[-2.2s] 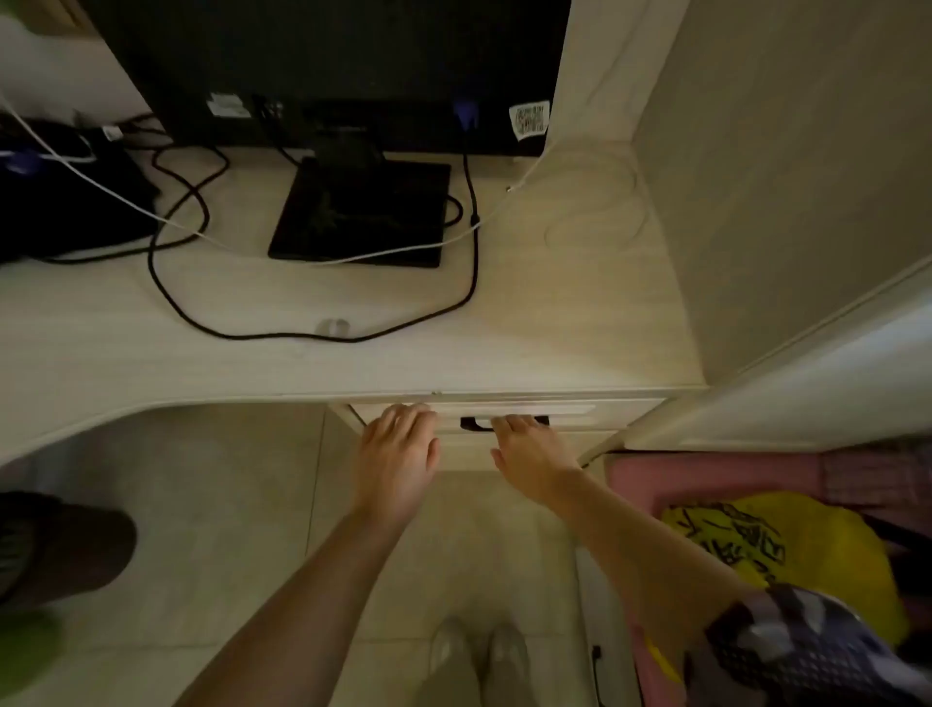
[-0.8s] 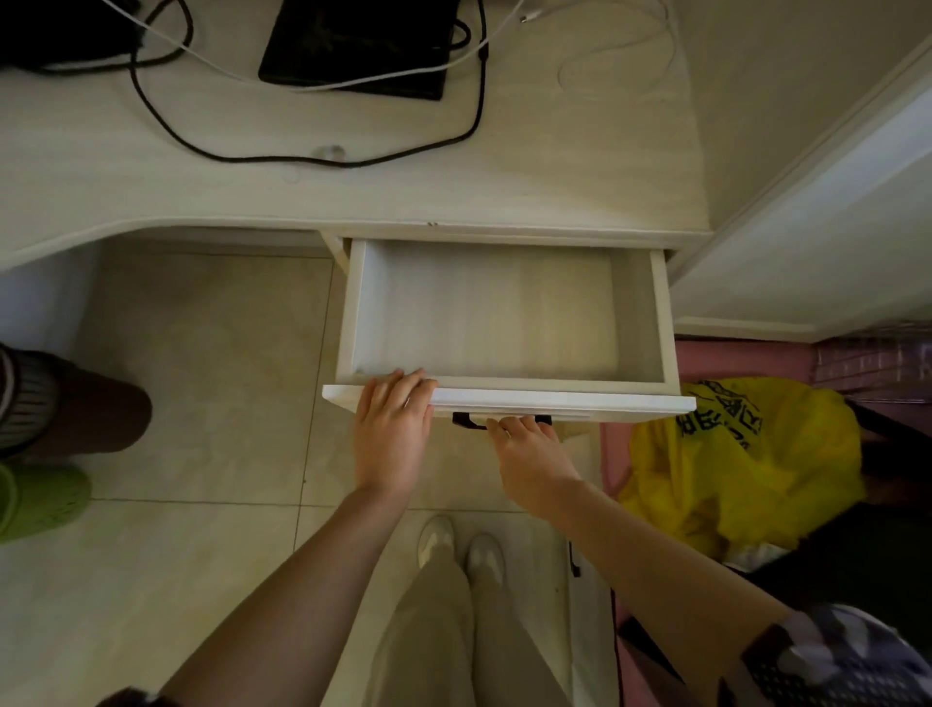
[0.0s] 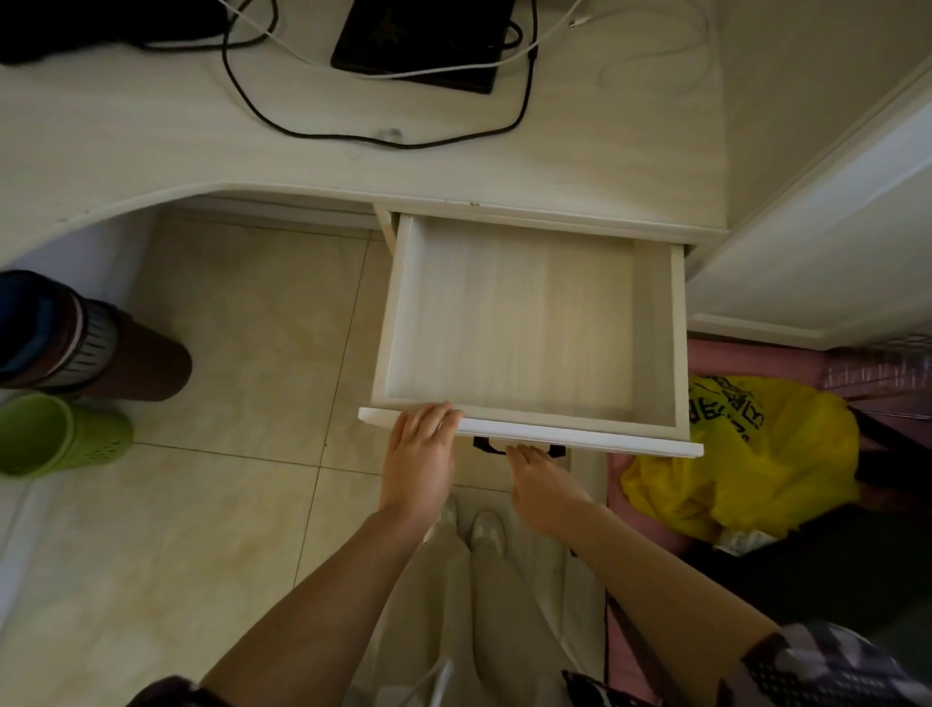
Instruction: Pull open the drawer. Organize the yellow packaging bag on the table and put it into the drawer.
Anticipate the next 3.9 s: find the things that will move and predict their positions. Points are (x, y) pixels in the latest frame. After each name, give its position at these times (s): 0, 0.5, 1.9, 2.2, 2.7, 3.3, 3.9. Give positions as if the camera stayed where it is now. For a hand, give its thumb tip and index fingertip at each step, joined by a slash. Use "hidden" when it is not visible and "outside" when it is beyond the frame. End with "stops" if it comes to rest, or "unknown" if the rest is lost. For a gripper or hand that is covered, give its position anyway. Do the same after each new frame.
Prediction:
left hand: (445, 455)/(455, 419) (365, 436)/(364, 412) outside outside outside outside outside
right hand: (520, 487)/(508, 444) (453, 436)/(443, 411) outside outside outside outside outside

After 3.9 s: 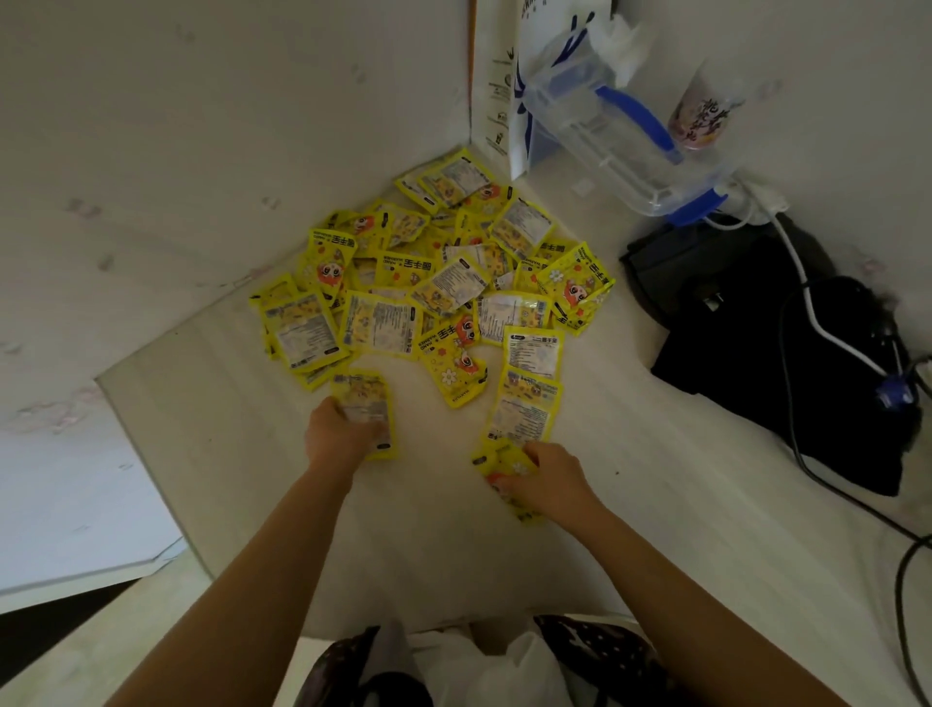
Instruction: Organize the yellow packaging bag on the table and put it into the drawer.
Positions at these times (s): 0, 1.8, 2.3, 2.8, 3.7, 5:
bunch of yellow packets: (510, 475) (546, 377) (535, 367) (539, 372) (570, 401) outside
bunch of yellow packets: (364, 413) (340, 324) (359, 317) (375, 310) (366, 375) outside
left hand: (386, 425)/(361, 413) (349, 326)/(322, 315) unknown
right hand: (490, 478)/(508, 474) (539, 368)/(543, 363) (528, 355)/(533, 348) (537, 363)/(541, 355) (577, 387)/(574, 379) outside

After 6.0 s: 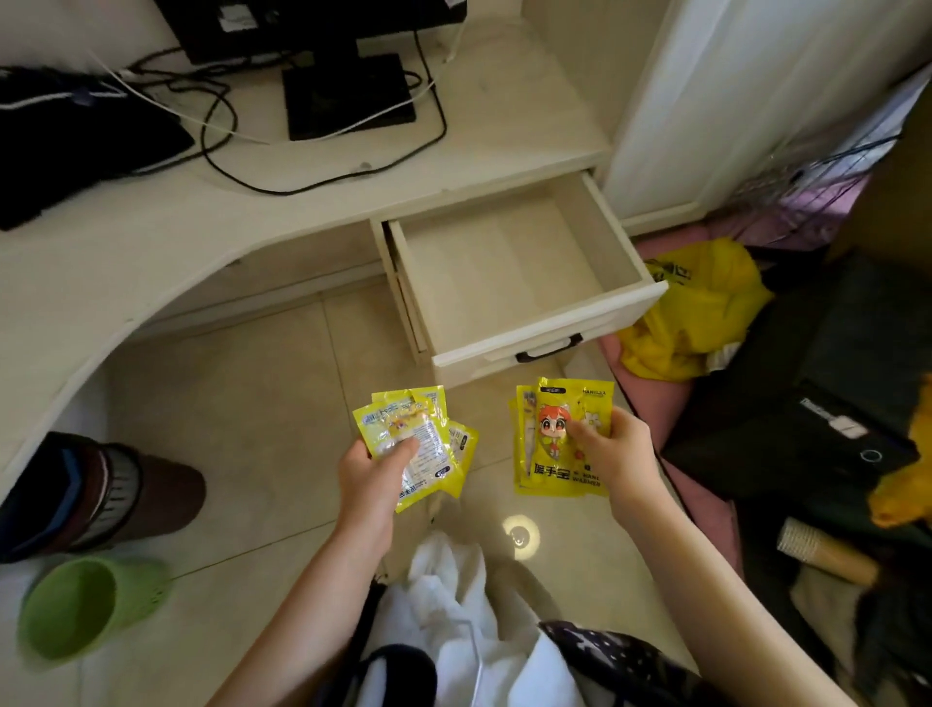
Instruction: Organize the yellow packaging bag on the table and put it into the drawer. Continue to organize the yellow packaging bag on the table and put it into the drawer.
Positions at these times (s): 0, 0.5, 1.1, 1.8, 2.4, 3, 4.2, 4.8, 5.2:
bunch of yellow packets: (565, 436) (548, 281) (514, 276) (505, 297) (505, 297) (505, 297) hidden hidden hidden
bunch of yellow packets: (415, 445) (444, 306) (468, 306) (470, 311) (462, 315) (462, 315) hidden hidden hidden
left hand: (416, 440)/(407, 431) (444, 301)/(437, 296) (475, 292)/(463, 298) (464, 301)/(454, 304) (409, 325)/(404, 319) (205, 485)/(204, 477) outside outside outside
right hand: (572, 417)/(570, 417) (555, 267)/(553, 266) (518, 264)/(513, 263) (543, 287)/(541, 285) (478, 279)/(469, 279) (290, 372)/(295, 375) outside outside outside

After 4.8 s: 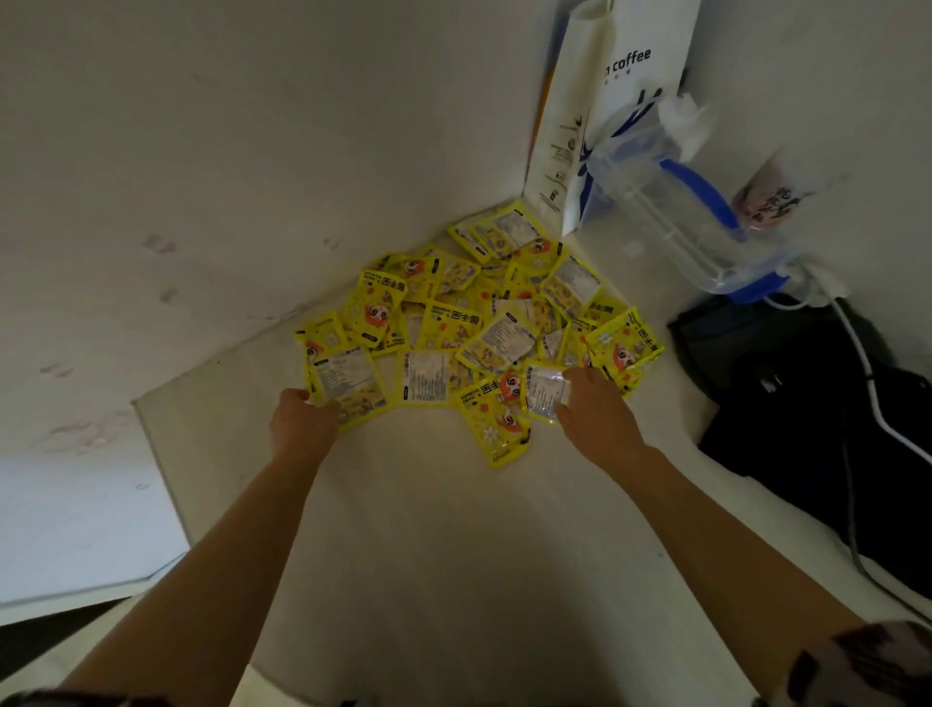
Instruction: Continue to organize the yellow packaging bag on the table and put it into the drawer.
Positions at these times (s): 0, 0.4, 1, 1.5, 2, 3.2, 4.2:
bunch of yellow packets: (349, 385) (350, 378) (376, 372) (430, 359) (438, 373) (399, 372) (451, 501)
bunch of yellow packets: (497, 423) (497, 423) (497, 423) (497, 423) (497, 423) (482, 414) (522, 473)
left hand: (336, 401)/(306, 395) (365, 384)/(314, 380) (376, 384)/(364, 369) (412, 367)/(421, 348) (451, 409)/(426, 346) (421, 373)/(392, 369) (485, 491)/(442, 485)
right hand: (560, 405)/(568, 379) (551, 400)/(556, 369) (550, 351)/(548, 344) (504, 347)/(500, 331) (520, 393)/(497, 339) (466, 440)/(506, 396) (504, 505)/(538, 442)

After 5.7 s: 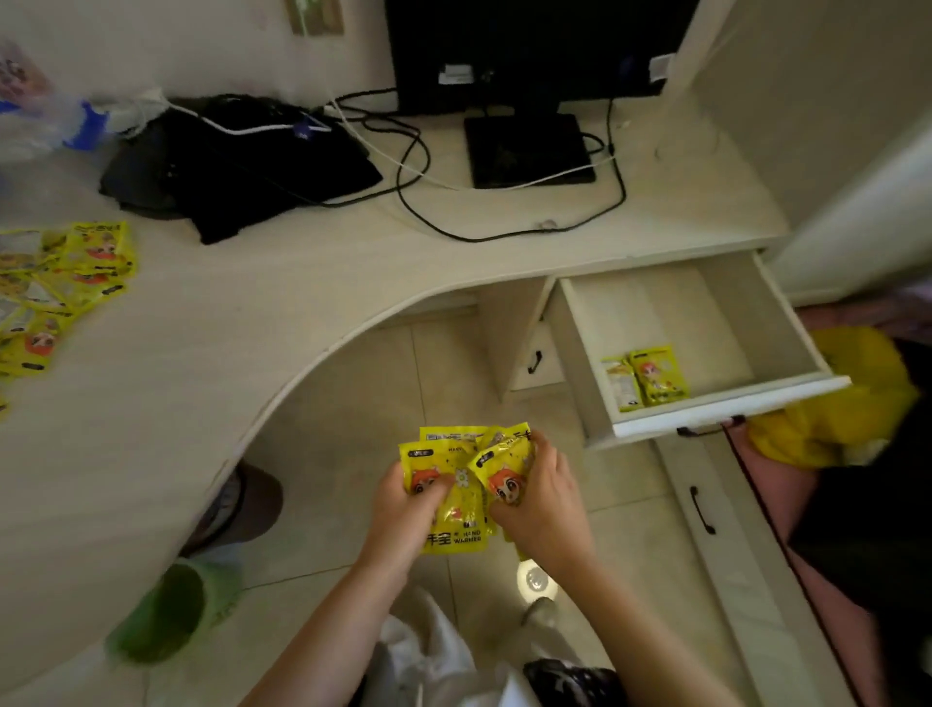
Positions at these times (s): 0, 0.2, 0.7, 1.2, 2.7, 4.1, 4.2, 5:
bunch of yellow packets: (449, 490) (565, 499) (700, 460) (709, 357) (712, 353) (653, 367) (653, 367) hidden
bunch of yellow packets: (505, 469) (635, 494) (791, 457) (800, 334) (783, 320) (720, 358) hidden hidden
left hand: (451, 476)/(444, 466) (565, 485)/(557, 476) (696, 449)/(685, 439) (700, 352)/(691, 351) (685, 362)/(676, 358) (425, 550)/(410, 540) (391, 557)/(378, 549) (161, 440)/(160, 437)
right hand: (488, 500)/(527, 431) (602, 525)/(631, 473) (741, 473)/(764, 446) (760, 361)/(780, 345) (766, 352)/(762, 337) (472, 451)/(458, 440) (439, 449)/(427, 439) (215, 352)/(212, 347)

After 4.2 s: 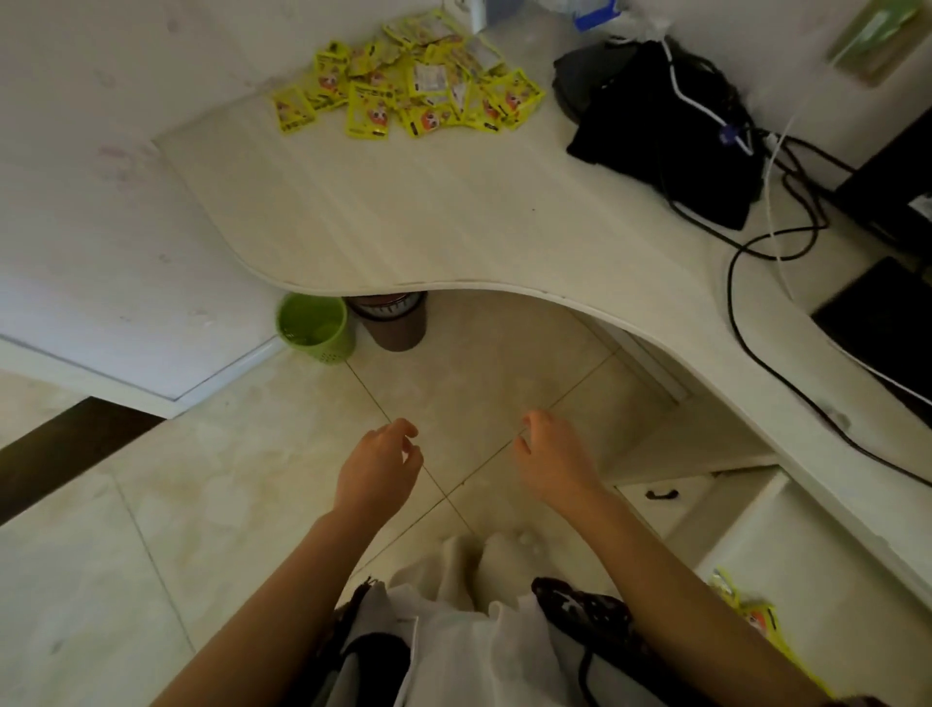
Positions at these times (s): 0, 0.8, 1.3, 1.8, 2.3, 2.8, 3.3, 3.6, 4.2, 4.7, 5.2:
bunch of yellow packets: (370, 112) (370, 112) (370, 112) (370, 114) (372, 128) (367, 113) (428, 62) (440, 87) (422, 80) (410, 48) (429, 38)
bunch of yellow packets: (514, 96) (514, 96) (514, 96) (516, 89) (513, 108) (501, 118) (472, 133) (469, 135) (479, 128) (494, 75) (494, 76)
left hand: (416, 438)/(417, 425) (410, 227)/(412, 226) (361, 161)/(365, 162) (361, 102)/(347, 96) (379, 110)/(347, 109) (373, 100)/(364, 89) (428, 53)/(414, 57) (434, 64)/(433, 54) (419, 68)/(405, 61) (411, 33)/(405, 27) (430, 21)/(425, 22)
right hand: (521, 429)/(523, 414) (489, 214)/(491, 210) (479, 155)/(483, 155) (505, 99)/(497, 80) (508, 84)/(503, 71) (493, 95)/(502, 86) (479, 117)/(470, 104) (476, 109)/(466, 97) (477, 101)/(475, 90) (483, 40)/(486, 45) (489, 50)/(493, 59)

